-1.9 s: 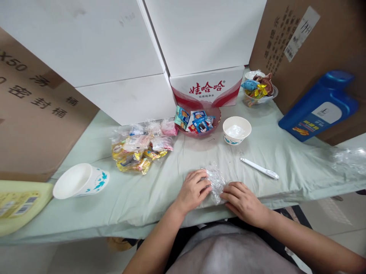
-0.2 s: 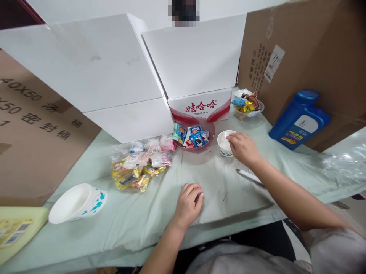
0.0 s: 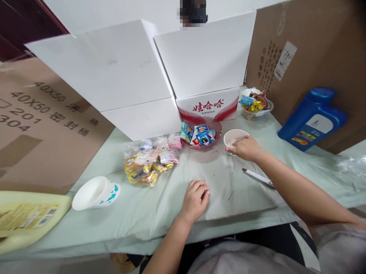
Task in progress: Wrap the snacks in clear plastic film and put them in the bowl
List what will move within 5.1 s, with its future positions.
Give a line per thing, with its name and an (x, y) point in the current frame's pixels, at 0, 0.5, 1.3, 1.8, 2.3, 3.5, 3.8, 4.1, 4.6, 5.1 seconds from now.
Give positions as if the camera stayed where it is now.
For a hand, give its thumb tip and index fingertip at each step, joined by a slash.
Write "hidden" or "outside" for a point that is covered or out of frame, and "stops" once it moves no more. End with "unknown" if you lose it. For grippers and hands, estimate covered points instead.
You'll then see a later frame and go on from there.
red snack packet: (169, 157) (173, 161) (218, 186) (222, 186) (212, 193) (205, 187) (204, 188) (207, 187) (184, 158) (190, 130)
clear plastic film: (169, 155) (173, 159) (218, 184) (223, 184) (211, 185) (211, 186) (208, 196) (211, 203) (204, 196) (208, 206)
left hand: (207, 191)/(210, 193) (172, 165)/(177, 153) (203, 191)/(211, 181) (210, 194)/(212, 182) (199, 190)/(204, 183) (194, 190)/(197, 188) (215, 232)/(220, 228) (201, 195)/(206, 183) (181, 158)/(183, 154) (208, 202)/(213, 192)
right hand: (226, 148)/(233, 150) (253, 183)/(251, 175) (237, 192)/(225, 189) (254, 177)/(250, 174) (216, 201)/(209, 190) (238, 178)/(230, 178) (229, 194)/(221, 193) (224, 197)/(217, 180) (223, 201)/(216, 175) (224, 200)/(218, 177)

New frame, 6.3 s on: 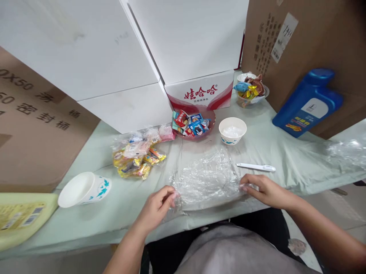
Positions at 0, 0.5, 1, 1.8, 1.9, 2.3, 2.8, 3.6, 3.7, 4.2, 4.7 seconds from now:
clear plastic film: (206, 181) (200, 173) (210, 174) (209, 183) (211, 181) (209, 181) (209, 180) (206, 172) (205, 172) (204, 168) (199, 170)
left hand: (174, 195)/(175, 198) (172, 174)/(168, 170) (195, 190)/(195, 172) (184, 208)/(190, 205) (181, 205)/(187, 205) (179, 179)/(179, 177) (196, 185)/(198, 179) (220, 213)/(220, 186) (219, 212)/(218, 186) (220, 208)/(217, 184) (200, 186)/(202, 179)
right hand: (243, 187)/(240, 188) (226, 161)/(225, 155) (234, 160)/(232, 153) (244, 195)/(238, 197) (245, 189)/(239, 190) (238, 173)/(237, 171) (240, 173)/(241, 176) (205, 156)/(205, 158) (199, 155)/(200, 158) (203, 147)/(200, 144) (204, 190)/(198, 175)

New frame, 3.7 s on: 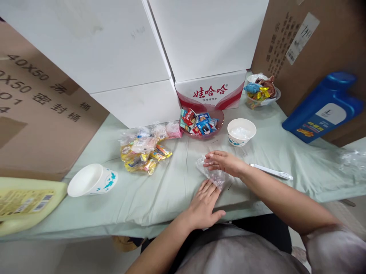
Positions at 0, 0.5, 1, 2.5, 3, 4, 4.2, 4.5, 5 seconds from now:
clear plastic film: (212, 172) (210, 168) (206, 170) (212, 170) (213, 171) (240, 129) stops
pink wafer packet: (174, 130) (174, 130) (174, 130) (174, 130) (174, 130) (174, 130) (177, 130) (180, 134) (194, 155)
clear plastic film: (173, 129) (173, 129) (173, 129) (173, 129) (173, 129) (173, 129) (176, 128) (180, 132) (193, 154)
left hand: (224, 213)/(224, 187) (224, 210)/(222, 185) (206, 186)/(209, 179) (204, 180)/(211, 178) (204, 179)/(209, 176) (215, 132)/(214, 128) (177, 131)/(176, 124) (181, 138)/(178, 129) (196, 163)/(196, 153)
right hand: (207, 155)/(208, 157) (211, 146)/(208, 144) (209, 190)/(204, 174) (213, 162)/(210, 160) (218, 159)/(211, 158) (215, 161)/(213, 163) stops

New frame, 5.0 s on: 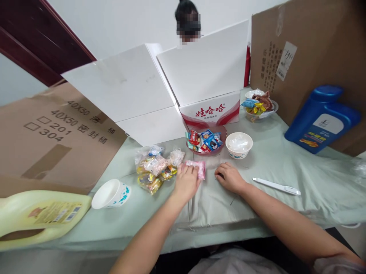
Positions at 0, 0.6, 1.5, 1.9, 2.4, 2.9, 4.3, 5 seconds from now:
pink wafer packet: (196, 170) (204, 179) (204, 181) (204, 181) (204, 181) (213, 184) (206, 139) (204, 145)
clear plastic film: (196, 168) (204, 177) (207, 176) (206, 179) (207, 197) (217, 204) (208, 199) (211, 195)
left hand: (199, 177)/(199, 168) (200, 187)/(201, 176) (173, 182)/(171, 179) (189, 183)/(190, 178) (197, 217)/(199, 219) (209, 191)/(215, 181) (209, 143)/(204, 129) (195, 184)/(193, 173)
right hand: (217, 175)/(216, 177) (261, 178)/(258, 176) (248, 172)/(248, 169) (226, 178)/(224, 177) (230, 177)/(225, 173) (230, 185)/(227, 183) (230, 179)/(225, 173) (230, 180)/(224, 169)

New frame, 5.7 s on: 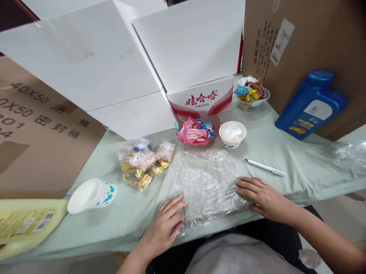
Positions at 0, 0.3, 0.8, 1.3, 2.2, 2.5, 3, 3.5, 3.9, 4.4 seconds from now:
clear plastic film: (207, 188) (210, 190) (207, 176) (207, 176) (212, 181) (212, 181) (213, 180) (213, 179) (216, 181) (215, 186)
left hand: (180, 224)/(184, 224) (177, 211)/(178, 214) (177, 177)/(175, 175) (176, 175)/(172, 173) (196, 205)/(195, 182) (185, 208)/(190, 203) (182, 181)/(182, 177) (202, 191)/(200, 173) (206, 195)/(207, 182) (221, 218)/(228, 206)
right hand: (250, 207)/(236, 195) (251, 197)/(244, 199) (236, 164)/(234, 159) (235, 165)/(237, 162) (238, 200)/(231, 189) (246, 193)/(242, 190) (246, 173)/(241, 170) (230, 197)/(225, 175) (245, 201)/(239, 186) (247, 207)/(236, 211)

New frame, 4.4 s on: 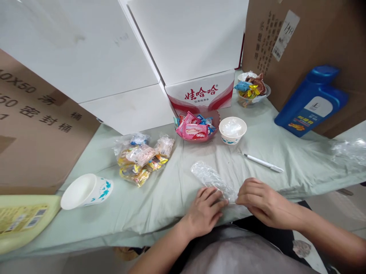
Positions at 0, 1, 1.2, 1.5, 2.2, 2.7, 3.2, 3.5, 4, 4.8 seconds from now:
clear plastic film: (214, 181) (210, 175) (202, 172) (205, 179) (209, 176) (207, 175) (209, 174) (204, 168) (234, 130) (230, 128)
left hand: (219, 212)/(227, 201) (213, 204)/(217, 200) (212, 203)/(215, 201) (204, 189)/(207, 184) (201, 187)/(210, 186) (202, 186)/(209, 179) (206, 185)/(210, 181) (196, 168)/(201, 169) (236, 135)/(232, 135) (168, 150)/(172, 143)
right hand: (247, 202)/(235, 205) (204, 158)/(203, 157) (210, 193)/(203, 179) (212, 203)/(203, 178) (214, 185)/(211, 186) (206, 166)/(208, 166) (208, 166)/(208, 166) (211, 161)/(211, 162) stops

